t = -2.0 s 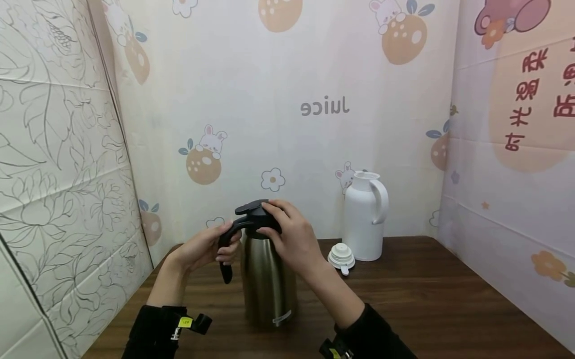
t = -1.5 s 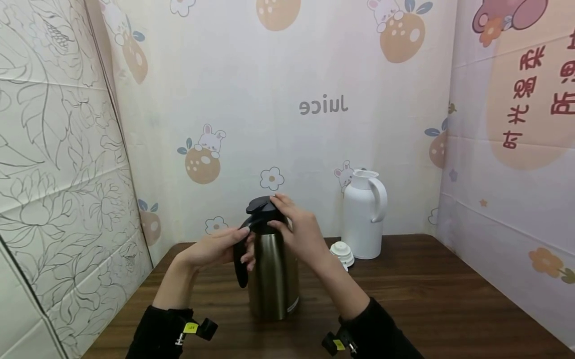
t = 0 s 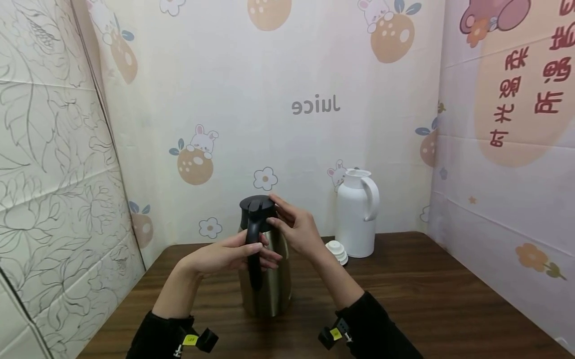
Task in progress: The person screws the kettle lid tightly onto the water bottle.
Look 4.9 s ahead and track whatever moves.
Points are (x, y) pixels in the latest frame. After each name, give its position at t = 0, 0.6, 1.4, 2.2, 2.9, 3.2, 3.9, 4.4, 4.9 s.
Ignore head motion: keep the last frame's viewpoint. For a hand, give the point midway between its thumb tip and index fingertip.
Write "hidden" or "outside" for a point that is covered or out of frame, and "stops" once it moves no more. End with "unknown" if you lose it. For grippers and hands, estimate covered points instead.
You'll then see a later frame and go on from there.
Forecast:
stainless steel thermos jug with black lid: (264, 259) (265, 259) (264, 257) (263, 256) (262, 252) (259, 248) (242, 235) (235, 230) (228, 226)
left hand: (273, 245) (271, 254) (272, 252) (272, 254) (268, 251) (263, 245) (244, 227) (235, 220) (227, 215)
right hand: (277, 208) (280, 217) (279, 216) (279, 215) (285, 217) (295, 221) (315, 235) (331, 235) (342, 237)

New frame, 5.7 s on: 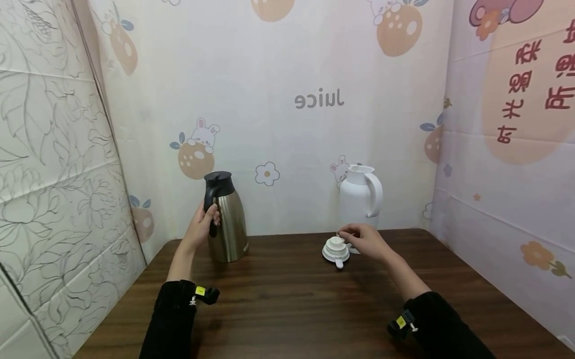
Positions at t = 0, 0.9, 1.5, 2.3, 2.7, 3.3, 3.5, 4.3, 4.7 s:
white thermos lid: (336, 250) (336, 250) (336, 250) (336, 250) (336, 250) (336, 250) (337, 251) (341, 261) (345, 269)
left hand: (223, 207) (219, 207) (220, 203) (252, 193) (274, 207) (285, 221) stops
right hand: (349, 234) (348, 238) (348, 238) (350, 237) (348, 239) (343, 243) (344, 246) (348, 247) (349, 252)

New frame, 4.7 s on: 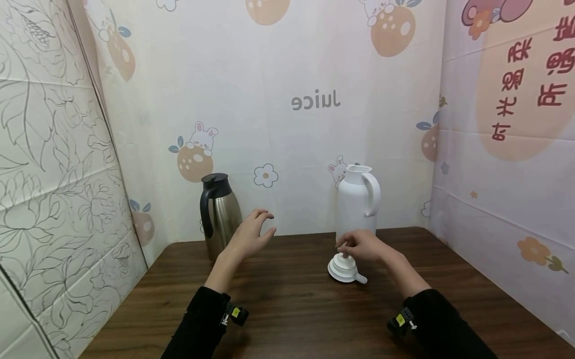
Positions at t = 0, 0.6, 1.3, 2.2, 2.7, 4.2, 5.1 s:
white thermos lid: (342, 268) (343, 270) (344, 271) (342, 271) (340, 267) (343, 228) (357, 226)
right hand: (347, 252) (347, 258) (350, 261) (345, 270) (342, 269) (350, 212) (362, 209)

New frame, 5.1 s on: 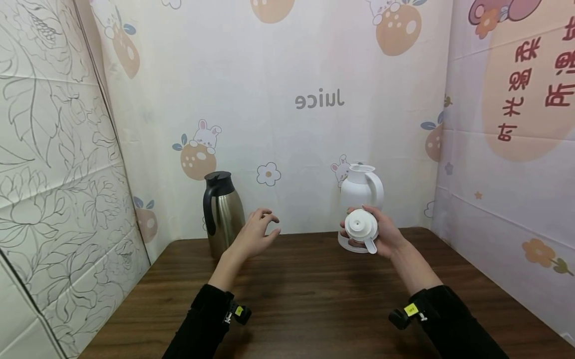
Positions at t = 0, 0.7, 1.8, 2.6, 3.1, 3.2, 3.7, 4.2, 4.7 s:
white thermos lid: (360, 225) (383, 215) (406, 208) (411, 207) (413, 207) stops
left hand: (287, 228) (288, 228) (307, 224) (339, 211) (348, 195) (351, 191) (355, 182) (361, 182) (368, 183)
right hand: (365, 209) (388, 198) (416, 190) (421, 190) (423, 189) (424, 190) stops

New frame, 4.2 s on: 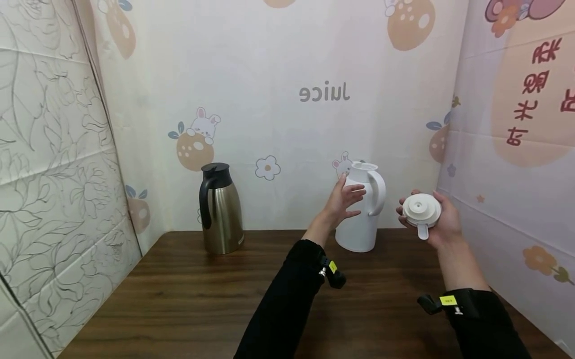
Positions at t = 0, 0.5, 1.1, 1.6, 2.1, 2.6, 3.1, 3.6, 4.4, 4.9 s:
white thermos jug: (358, 207) (358, 207) (358, 207) (361, 208) (362, 209) (360, 212) (358, 214) (358, 215) (356, 217) (352, 222)
left hand: (364, 181) (372, 182) (381, 184) (385, 184) (382, 186) (370, 187) (374, 188) (380, 192) (361, 192) (351, 193)

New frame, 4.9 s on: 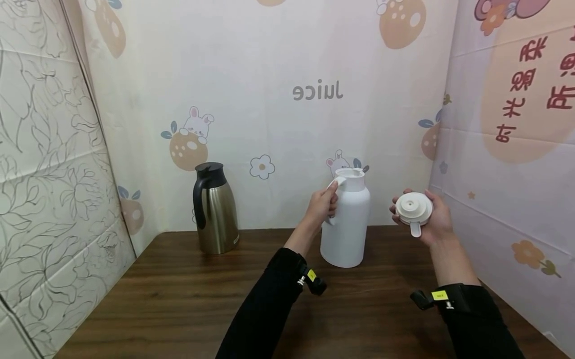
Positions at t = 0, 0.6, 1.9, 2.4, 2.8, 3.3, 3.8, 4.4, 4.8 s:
white thermos lid: (413, 208) (412, 209) (414, 209) (413, 208) (412, 209) (413, 209) (412, 209) (404, 200) (396, 197)
white thermos jug: (346, 219) (340, 225) (328, 237) (321, 244) (314, 250) (309, 254) stops
left hand: (344, 191) (334, 197) (308, 205) (297, 209) (285, 212) (276, 213) stops
right hand: (424, 190) (423, 191) (424, 191) (423, 191) (423, 191) (423, 191) (423, 190) (415, 182) (408, 177)

